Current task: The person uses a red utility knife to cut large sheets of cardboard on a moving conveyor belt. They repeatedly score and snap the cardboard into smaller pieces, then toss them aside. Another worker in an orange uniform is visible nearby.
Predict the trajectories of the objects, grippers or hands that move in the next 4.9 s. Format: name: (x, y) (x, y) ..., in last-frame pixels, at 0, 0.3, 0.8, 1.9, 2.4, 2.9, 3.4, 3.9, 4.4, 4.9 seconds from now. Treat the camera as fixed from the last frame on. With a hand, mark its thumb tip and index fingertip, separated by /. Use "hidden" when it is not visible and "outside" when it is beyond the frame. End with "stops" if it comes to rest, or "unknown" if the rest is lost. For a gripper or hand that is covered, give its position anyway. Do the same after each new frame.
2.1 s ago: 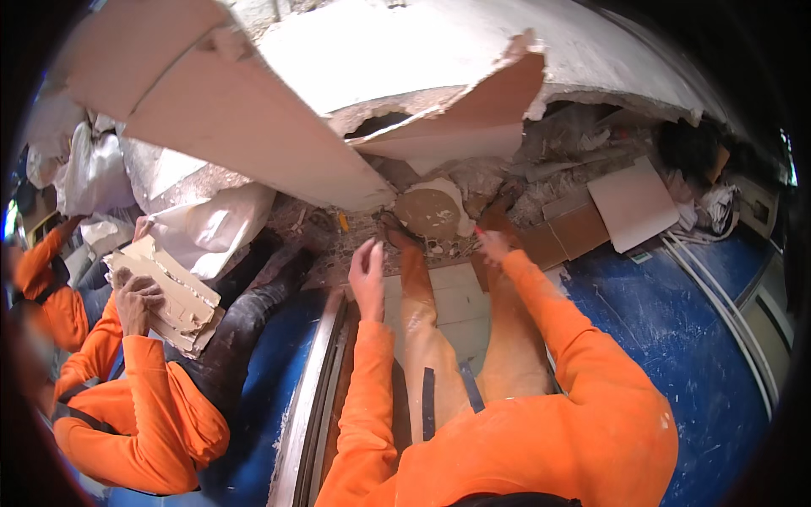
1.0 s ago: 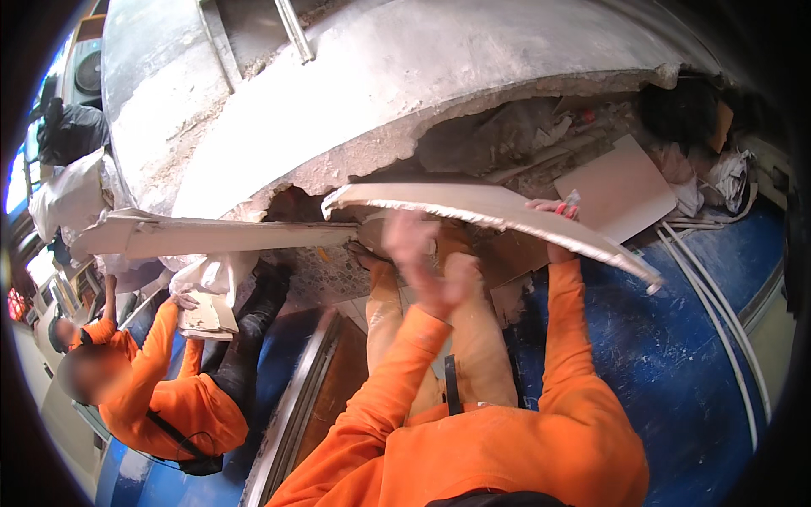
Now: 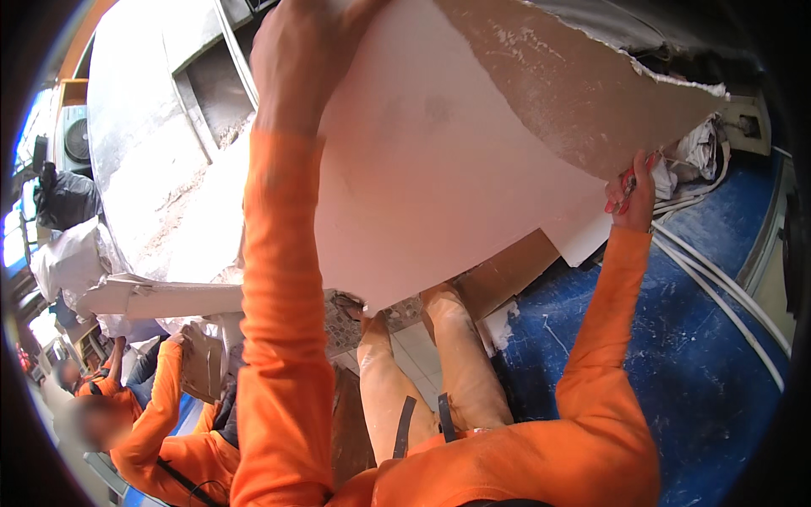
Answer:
red utility knife: (621, 193) (552, 206) (510, 194) (455, 74) (536, 253) (461, 77) (544, 264) (520, 117) (574, 257) (572, 244)
large torn board sheet with a brown patch: (463, 152) (441, 145) (423, 151) (420, 159) (422, 154) (423, 158) (420, 157) (408, 159) stops
left hand: (404, 8)/(351, 10) (461, 7)/(417, 8) (444, 52)/(411, 54) (418, 37)/(407, 52) (419, 38)/(408, 52) (420, 40)/(408, 53) (416, 41)/(405, 52) (412, 39)/(397, 51) stops
right hand: (640, 150)/(626, 161) (578, 167)/(567, 176) (526, 164)/(517, 172) (457, 89)/(464, 87) (531, 250)/(534, 250) (457, 86)/(464, 87) (542, 257)/(545, 253) (517, 123)/(521, 128) (573, 254)/(567, 257) (549, 150)/(547, 167)

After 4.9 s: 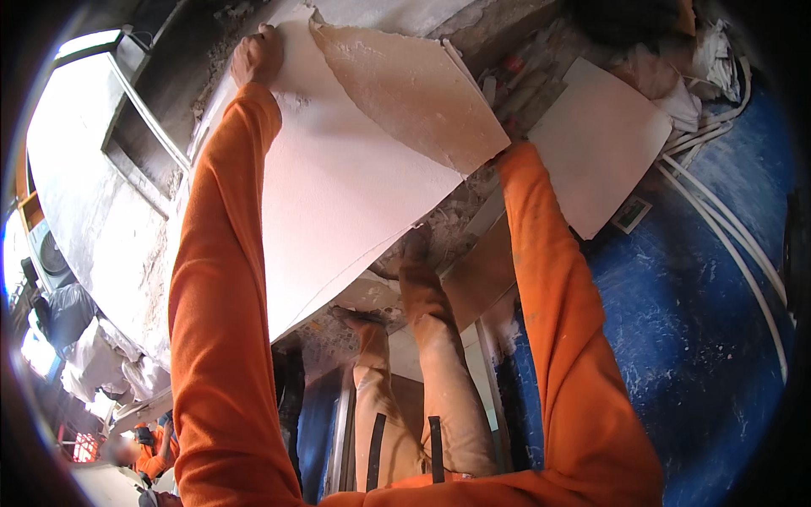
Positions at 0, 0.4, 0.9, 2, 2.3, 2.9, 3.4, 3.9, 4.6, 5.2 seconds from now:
red utility knife: (581, 237) (575, 232) (563, 223) hidden outside (312, 469) (318, 383) (303, 269) (275, 280) (245, 240)
large torn board sheet with a brown patch: (332, 165) (331, 167) (353, 193) outside (183, 479) (238, 377) (259, 275) (252, 262) (240, 250) (249, 251)
left hand: (263, 25)/(260, 44) (274, 23)/(271, 42) outside/(255, 21) unknown
right hand: (527, 96)/(530, 118) (506, 128)/(487, 151) (525, 253)/(523, 215) unknown

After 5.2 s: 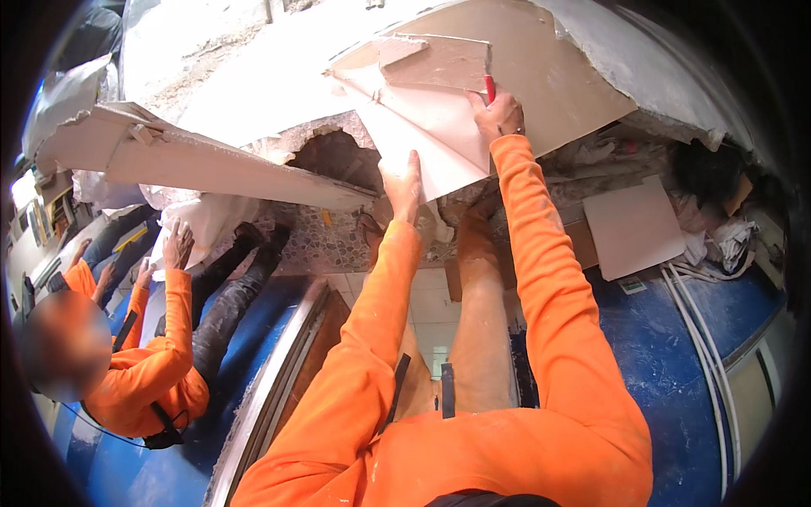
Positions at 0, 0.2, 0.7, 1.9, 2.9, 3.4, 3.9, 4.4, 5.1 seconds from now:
red utility knife: (490, 87) (502, 85) (511, 114) (504, 134) (454, 18) (472, 36) (521, 99) (621, 282) (586, 51)
large torn board sheet with a brown patch: (463, 95) (465, 94) (472, 89) (484, 91) (477, 106) (484, 105) (488, 107) (494, 102) (487, 108)
left hand: (414, 153)/(390, 153) (414, 154)/(404, 156) (418, 156)/(409, 157) (455, 114)/(429, 79) (446, 44)/(393, 36) (443, 36)/(398, 44) (436, 37)/(393, 46) (435, 33)/(393, 39) (414, 99)/(364, 107)
right hand: (467, 93)/(484, 94) (475, 94)/(491, 103) (480, 115)/(501, 127) (474, 137)/(495, 156) (459, 30)/(467, 29) (477, 53)/(485, 50) (521, 104)/(526, 109) (610, 263)/(612, 266) (581, 46)/(592, 54)

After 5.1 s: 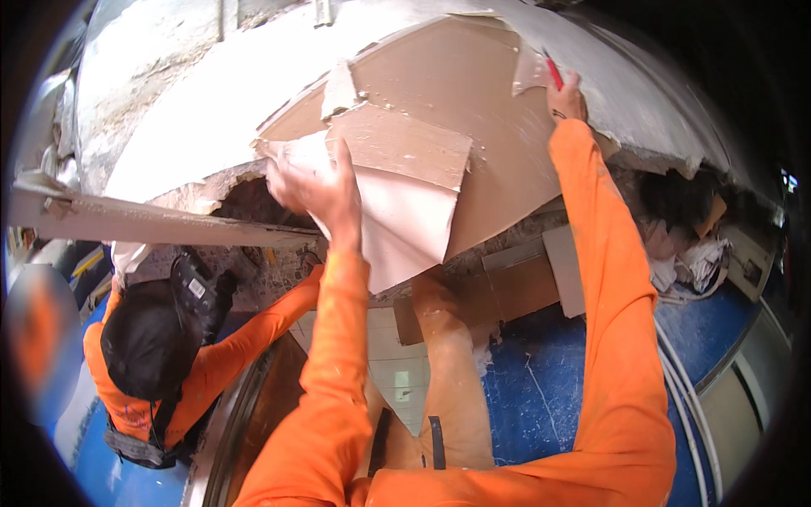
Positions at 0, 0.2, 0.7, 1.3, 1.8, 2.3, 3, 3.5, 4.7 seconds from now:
red utility knife: (554, 72) (565, 67) (453, 11) (428, 26) (510, 101) (505, 149) (496, 206) (544, 272) (405, 310)
large torn board sheet with a brown patch: (431, 146) (408, 142) (381, 166) (380, 166) (386, 201) (354, 172) (341, 191) (245, 312) (184, 347)
left hand: (342, 141)/(285, 152) (350, 192)/(318, 214) (398, 246)/(392, 279) (401, 243)/(390, 249) (410, 260)/(392, 250) (352, 225)/(336, 219) (356, 228)/(365, 218) (359, 339)/(362, 310) (227, 364)/(244, 346)
right hand: (549, 67)/(560, 76) (552, 59)/(567, 69) (440, 13)/(457, 2) (417, 32)/(433, 32) (494, 106)/(510, 130) (480, 183)/(449, 185) (467, 199)/(472, 199) (519, 279)/(524, 254) (393, 321)/(399, 318)

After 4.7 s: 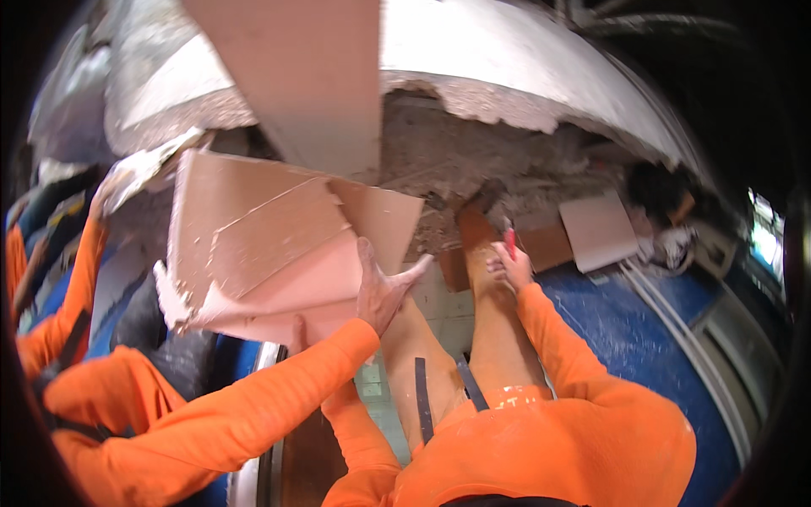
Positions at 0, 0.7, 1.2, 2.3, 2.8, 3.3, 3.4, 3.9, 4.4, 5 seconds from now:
red utility knife: (509, 240) (507, 257) (502, 247) (538, 198) (604, 215) (696, 266) (695, 265) (655, 245) (633, 192) (621, 130)
large torn board sheet with a brown patch: (279, 247) (212, 215) (80, 186) stops
long narrow board strip: (310, 76) (310, 76) (310, 76) (419, 175) (534, 166) (657, 204) (655, 205) (628, 178) (554, 116) (557, 123)
left hand: (330, 277)/(353, 258) (275, 250)/(274, 214) (268, 205)/(265, 189) (512, 175)/(521, 125) (450, 154)/(432, 148) (653, 184)/(618, 177) (670, 189)/(636, 181) (666, 175)/(641, 163) (613, 112)/(584, 99) (608, 113)/(589, 96)
right hand: (501, 247)/(497, 250) (493, 254)/(487, 256) (491, 251)/(485, 250) (503, 213)/(512, 180) (591, 200)/(592, 194) (696, 252)/(690, 256) (693, 252)/(687, 258) (657, 236)/(651, 239) (634, 190)/(625, 195) (619, 138)/(618, 140)

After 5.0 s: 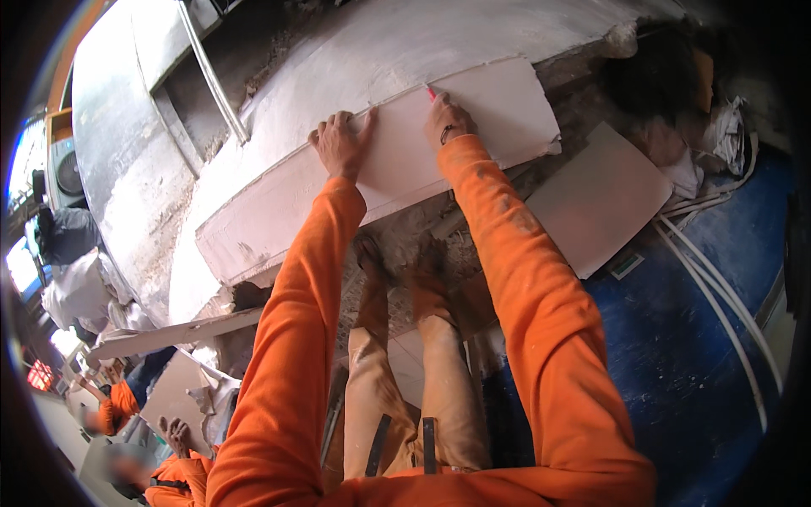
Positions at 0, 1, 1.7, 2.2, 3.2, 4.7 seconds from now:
red utility knife: (431, 94) (485, 262) (410, 206) (561, 161) (564, 106) hidden
long narrow board strip: (380, 158) (379, 171) (360, 171) (365, 169) (371, 171) (368, 191)
left hand: (376, 113)/(350, 118) (376, 108)/(357, 111) (337, 157)/(316, 140) (315, 122)/(307, 144) (319, 121)/(311, 145) (348, 90)/(337, 102)
right hand: (434, 110)/(443, 107) (478, 271)/(484, 264) (403, 166)/(422, 174) (550, 145)/(557, 148) (554, 98)/(566, 116) (484, 195)/(467, 189)

